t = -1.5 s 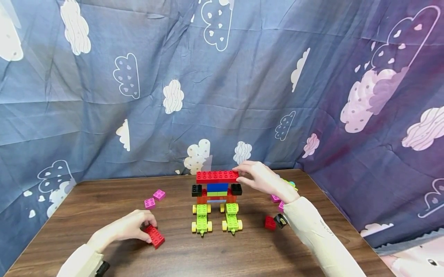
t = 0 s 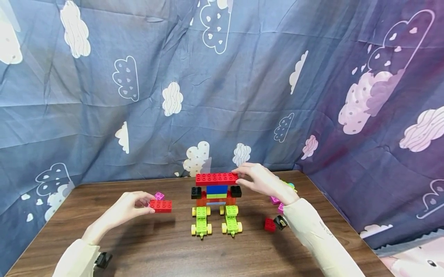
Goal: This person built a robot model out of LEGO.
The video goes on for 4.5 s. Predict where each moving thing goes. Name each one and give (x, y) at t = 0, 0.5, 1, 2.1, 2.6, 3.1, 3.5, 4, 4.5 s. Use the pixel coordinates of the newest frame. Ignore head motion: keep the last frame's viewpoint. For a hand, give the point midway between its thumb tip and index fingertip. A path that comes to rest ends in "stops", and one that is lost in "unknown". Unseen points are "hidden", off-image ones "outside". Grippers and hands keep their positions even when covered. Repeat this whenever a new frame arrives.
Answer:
red 2x4 brick: (161, 205) (166, 181) (188, 169) (216, 173) stops
left hand: (162, 205) (166, 183) (188, 171) (217, 174) stops
right hand: (241, 178) (241, 179) (241, 178) (241, 178) (239, 176) (231, 173) stops

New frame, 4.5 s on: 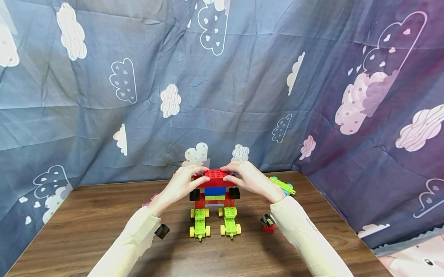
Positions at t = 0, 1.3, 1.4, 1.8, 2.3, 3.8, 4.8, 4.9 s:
left hand: (217, 176) (216, 177) (216, 177) (217, 177) (215, 175) (168, 190) (169, 202) (170, 201)

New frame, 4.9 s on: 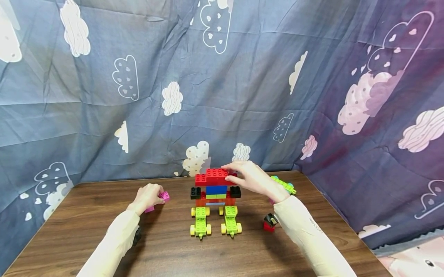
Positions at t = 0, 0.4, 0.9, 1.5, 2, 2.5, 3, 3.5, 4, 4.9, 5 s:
pink 2x2 brick: (164, 196) (170, 190) (173, 181) (182, 171) (190, 172) (193, 174) stops
left hand: (170, 199) (176, 191) (179, 181) (188, 173) (195, 173) (199, 175) (202, 175) stops

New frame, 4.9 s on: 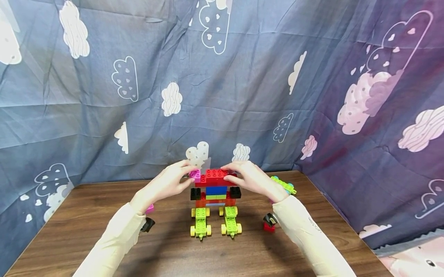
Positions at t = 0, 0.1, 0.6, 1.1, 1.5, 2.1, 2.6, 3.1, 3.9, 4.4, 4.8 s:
pink 2x2 brick: (150, 208) (150, 208) (150, 208) (150, 208) (150, 208) (150, 208) (150, 208) (149, 207) (154, 201) (160, 189) (167, 182)
left hand: (204, 175) (204, 175) (205, 175) (205, 175) (202, 173) (181, 175) (159, 200) (154, 209) (160, 203) (166, 190) (173, 182)

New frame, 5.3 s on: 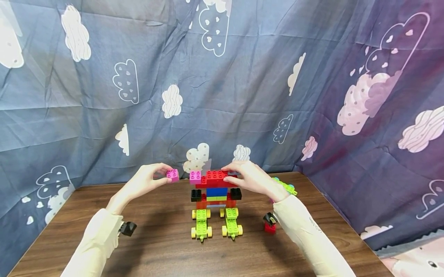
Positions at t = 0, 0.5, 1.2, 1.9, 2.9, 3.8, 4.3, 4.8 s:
pink 2x2 brick: (173, 175) (176, 172) (183, 172) (187, 171) (189, 173) stops
left hand: (179, 176) (182, 172) (189, 171) (194, 171) (197, 174) stops
right hand: (230, 176) (218, 176) (205, 176) stops

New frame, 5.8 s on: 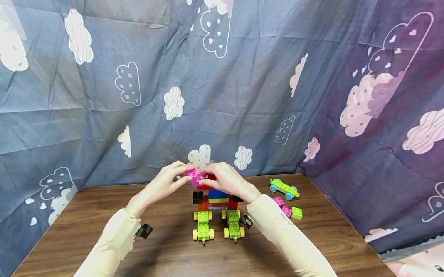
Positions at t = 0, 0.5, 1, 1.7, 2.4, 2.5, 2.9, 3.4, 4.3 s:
right hand: (206, 180) (205, 180) (206, 180) (218, 173) (259, 179) (265, 181) (283, 199) (286, 211) (288, 215)

